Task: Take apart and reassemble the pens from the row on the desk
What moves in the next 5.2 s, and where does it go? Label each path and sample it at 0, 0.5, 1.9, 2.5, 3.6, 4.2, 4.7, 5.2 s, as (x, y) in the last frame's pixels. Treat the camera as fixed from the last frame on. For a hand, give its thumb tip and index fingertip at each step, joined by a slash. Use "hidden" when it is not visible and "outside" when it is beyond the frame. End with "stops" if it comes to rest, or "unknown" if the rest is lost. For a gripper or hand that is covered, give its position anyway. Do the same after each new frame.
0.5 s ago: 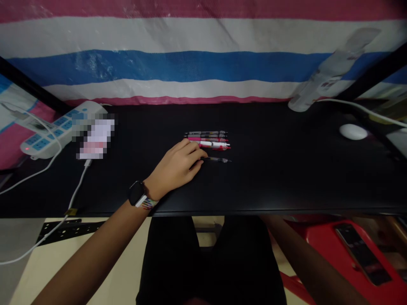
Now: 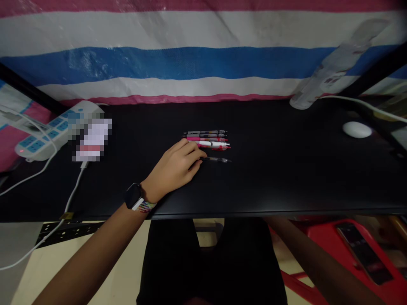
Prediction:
black gel pen: (214, 159) (215, 159) (208, 115) (211, 116) (208, 115) (211, 114) (211, 112) (211, 108)
left hand: (199, 158)/(206, 158) (200, 158)/(206, 159) (203, 119)/(201, 114) (203, 112)/(201, 116) (202, 104)/(194, 120) (201, 104)/(198, 117) (201, 105)/(196, 115) (196, 107)/(191, 108)

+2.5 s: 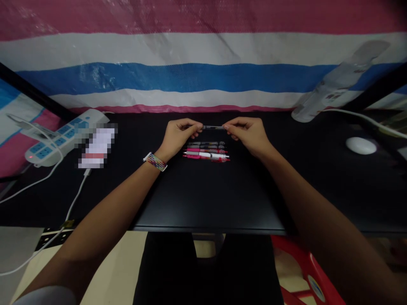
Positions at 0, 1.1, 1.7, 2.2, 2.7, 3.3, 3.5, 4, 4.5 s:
black gel pen: (211, 128) (209, 127) (211, 126) (212, 124) (212, 120) (214, 116) stops
left hand: (204, 124)/(202, 127) (203, 117)/(195, 131) (202, 116)/(199, 128) (202, 117)/(197, 126) (197, 119)/(193, 119) (191, 119)/(190, 116) (190, 119)/(189, 116) (189, 115)/(187, 121) (190, 114)/(187, 120)
right hand: (222, 127)/(223, 128) (218, 126)/(221, 125) (225, 124)/(227, 120) (225, 122)/(229, 119) (229, 121)/(233, 117) (238, 118)/(241, 115) (242, 119)/(244, 115) stops

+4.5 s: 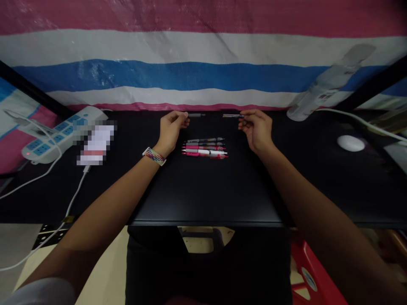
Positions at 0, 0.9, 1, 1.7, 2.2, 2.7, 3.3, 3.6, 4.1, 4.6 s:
left hand: (189, 112)/(186, 118) (203, 126)/(199, 115) (203, 123)/(200, 115) (200, 117)/(199, 116) (201, 122)/(202, 121) (200, 119)/(200, 117) stops
right hand: (242, 117)/(243, 114) (227, 121)/(228, 119) (228, 121)/(228, 119) (227, 122)/(228, 119) (228, 123)/(228, 120) (232, 109)/(224, 114) (229, 111)/(225, 113) (231, 110)/(226, 112) (228, 111)/(226, 108) (232, 109)/(228, 110)

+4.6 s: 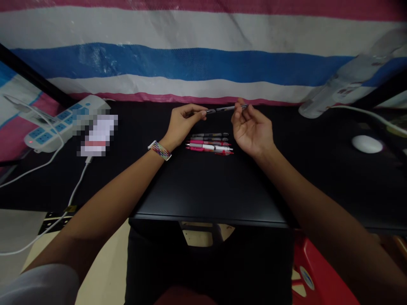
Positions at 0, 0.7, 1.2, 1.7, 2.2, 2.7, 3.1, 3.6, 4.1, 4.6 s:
black gel pen: (222, 108) (221, 109) (220, 108) (219, 109) (216, 123) (213, 132) stops
red gel pen: (210, 151) (210, 151) (210, 151) (210, 151) (210, 151) (210, 151) (210, 151) (210, 151) (210, 151) (204, 158)
left hand: (207, 111)/(207, 110) (207, 111)/(207, 110) (207, 110)/(206, 111) (208, 109)/(205, 113) (207, 123)/(203, 124) (203, 130)/(201, 129) (205, 127)/(202, 128) (197, 114)/(200, 120) (201, 116)/(203, 127) (200, 114)/(203, 127)
right hand: (240, 101)/(237, 102) (245, 99)/(239, 101) (242, 101)/(241, 101) (239, 101)/(239, 101) (226, 119)/(226, 124) (223, 129)/(221, 132) (223, 128)/(221, 130) (221, 123)/(214, 124) (217, 131)/(210, 136) (205, 153)/(202, 157)

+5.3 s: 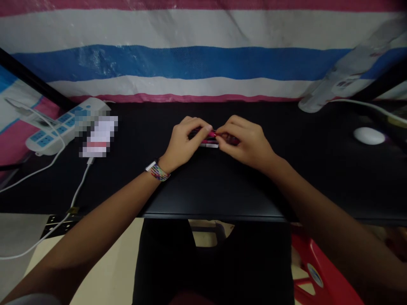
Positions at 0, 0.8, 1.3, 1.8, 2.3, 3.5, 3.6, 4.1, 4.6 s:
red gel pen: (213, 135) (216, 110) (215, 111) (215, 114) (218, 112) stops
left hand: (215, 125)/(212, 134) (206, 99)/(200, 113) (203, 115)/(204, 110) (203, 105)/(199, 110) (206, 109)/(200, 114) (195, 112)/(193, 106) (195, 112)/(192, 106) (194, 109)/(193, 109) (196, 110)/(195, 110)
right hand: (218, 138)/(213, 140) (225, 112)/(230, 109) (228, 111)/(233, 108) (226, 115)/(230, 110) (231, 105)/(236, 109) (241, 110)/(245, 105) (243, 109)/(247, 106) (242, 110)/(245, 106) (240, 110)/(243, 107)

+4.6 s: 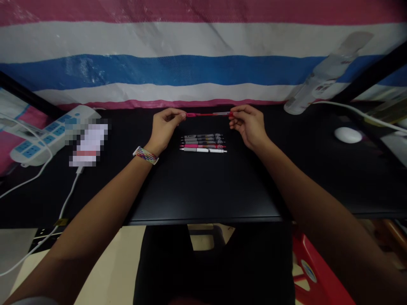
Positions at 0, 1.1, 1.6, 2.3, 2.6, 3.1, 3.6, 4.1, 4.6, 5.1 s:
left hand: (186, 115)/(185, 116) (196, 119)/(191, 113) (195, 119)/(193, 117) (195, 125)/(195, 121) (196, 123)/(195, 117) (199, 122)/(197, 119) (197, 117)/(195, 113) (199, 119)/(194, 116) (200, 121)/(196, 117) (198, 116)/(193, 114)
right hand: (229, 115)/(231, 112) (217, 119)/(220, 116) (218, 120)/(222, 119) (218, 119)/(222, 118) (219, 114)/(221, 115) (220, 118)/(220, 117) (233, 102)/(216, 106) (231, 101)/(217, 111) (234, 99)/(219, 110) (235, 100)/(219, 107)

